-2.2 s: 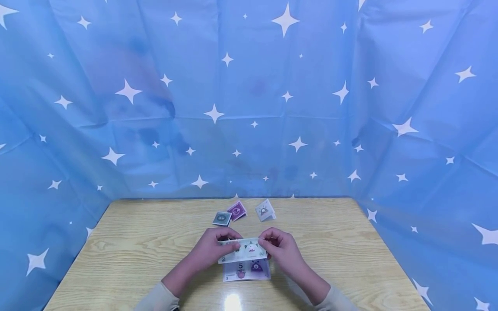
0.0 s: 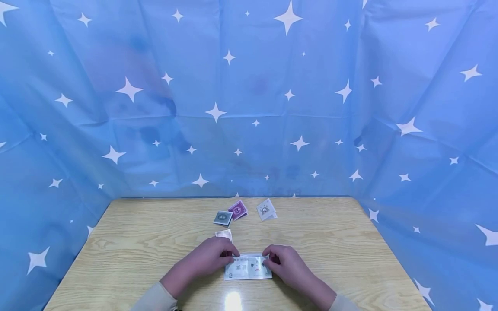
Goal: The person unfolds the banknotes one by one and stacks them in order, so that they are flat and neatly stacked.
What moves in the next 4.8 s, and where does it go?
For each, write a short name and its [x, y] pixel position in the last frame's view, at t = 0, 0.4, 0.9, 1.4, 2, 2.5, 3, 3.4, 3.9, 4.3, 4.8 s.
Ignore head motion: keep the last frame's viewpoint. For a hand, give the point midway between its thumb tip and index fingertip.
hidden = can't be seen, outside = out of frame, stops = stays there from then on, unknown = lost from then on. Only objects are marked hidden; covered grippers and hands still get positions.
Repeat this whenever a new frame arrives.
left hand: [242, 259] [241, 259] [241, 259] [241, 259] [247, 246] [262, 213] [270, 206] [268, 210] stops
right hand: [268, 260] [267, 261] [267, 262] [267, 262] [273, 247] [280, 207] [273, 201] [273, 205] [274, 211] stops

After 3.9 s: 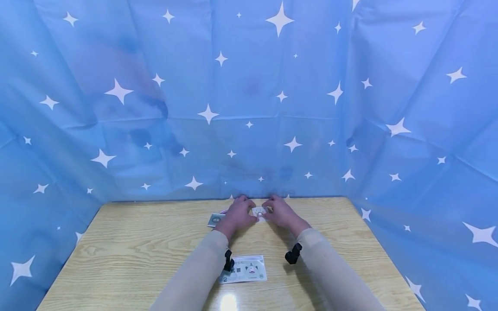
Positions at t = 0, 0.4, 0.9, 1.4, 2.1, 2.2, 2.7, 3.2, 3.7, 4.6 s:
grayish white banknote: [260, 213] [260, 213] [261, 213] [263, 215] [264, 216] [264, 216] [262, 224] [256, 234] [251, 243] [250, 246]
left hand: [263, 213] [264, 214] [265, 213] [265, 213] [267, 210] [267, 210] [264, 217] [258, 227] [252, 237] [250, 239]
right hand: [268, 212] [268, 212] [271, 213] [273, 211] [275, 211] [275, 211] [273, 217] [268, 226] [263, 235] [262, 236]

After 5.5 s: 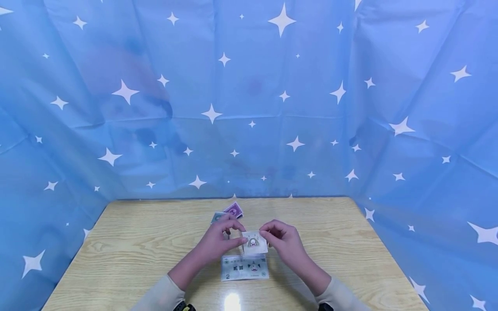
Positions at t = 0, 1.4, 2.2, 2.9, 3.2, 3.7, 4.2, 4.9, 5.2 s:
grayish white banknote: [254, 243] [246, 254] [246, 266] stops
left hand: [252, 238] [245, 246] [241, 257] [239, 257] [239, 258] [239, 258] [239, 258] [239, 246] [237, 229]
right hand: [266, 232] [269, 244] [267, 256] [265, 258] [264, 258] [264, 259] [264, 259] [265, 248] [260, 229]

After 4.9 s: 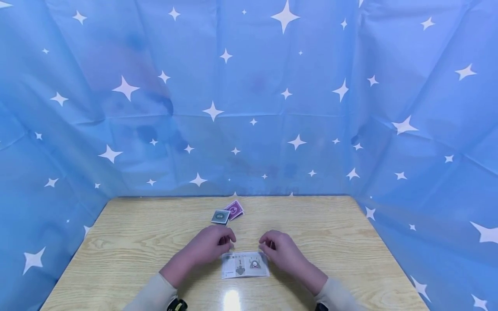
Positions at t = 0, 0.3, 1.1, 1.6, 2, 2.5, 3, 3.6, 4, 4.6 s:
left hand: [239, 244] [238, 228] [238, 207] [237, 213] [238, 214] [238, 214] [239, 214] [240, 213] [241, 211] [245, 207]
right hand: [265, 246] [261, 227] [245, 202] [240, 207] [240, 211] [243, 213] [243, 214] [245, 212] [247, 209] [250, 207]

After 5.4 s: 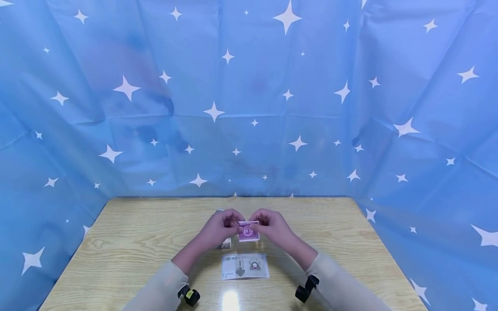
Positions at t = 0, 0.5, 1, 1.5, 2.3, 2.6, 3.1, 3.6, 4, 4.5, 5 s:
magenta banknote: [248, 232] [249, 238] [248, 239] [249, 239] [246, 242] [245, 241] [246, 250] [247, 259] [247, 263] [246, 266] [245, 267]
left hand: [249, 227] [250, 233] [250, 234] [250, 234] [253, 237] [253, 235] [244, 241] [244, 252] [242, 257] [241, 260] [240, 261]
right hand: [255, 226] [256, 231] [255, 232] [257, 232] [262, 231] [262, 232] [263, 240] [264, 249] [263, 254] [262, 257] [261, 260]

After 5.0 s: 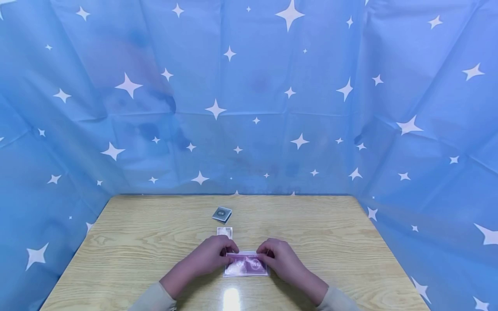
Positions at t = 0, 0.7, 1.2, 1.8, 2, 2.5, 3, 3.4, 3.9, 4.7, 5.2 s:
left hand: [241, 258] [241, 261] [241, 260] [240, 255] [238, 247] [224, 219] [224, 209] [225, 211] stops
right hand: [262, 257] [264, 257] [264, 257] [264, 254] [264, 250] [254, 228] [239, 211] [231, 213] stops

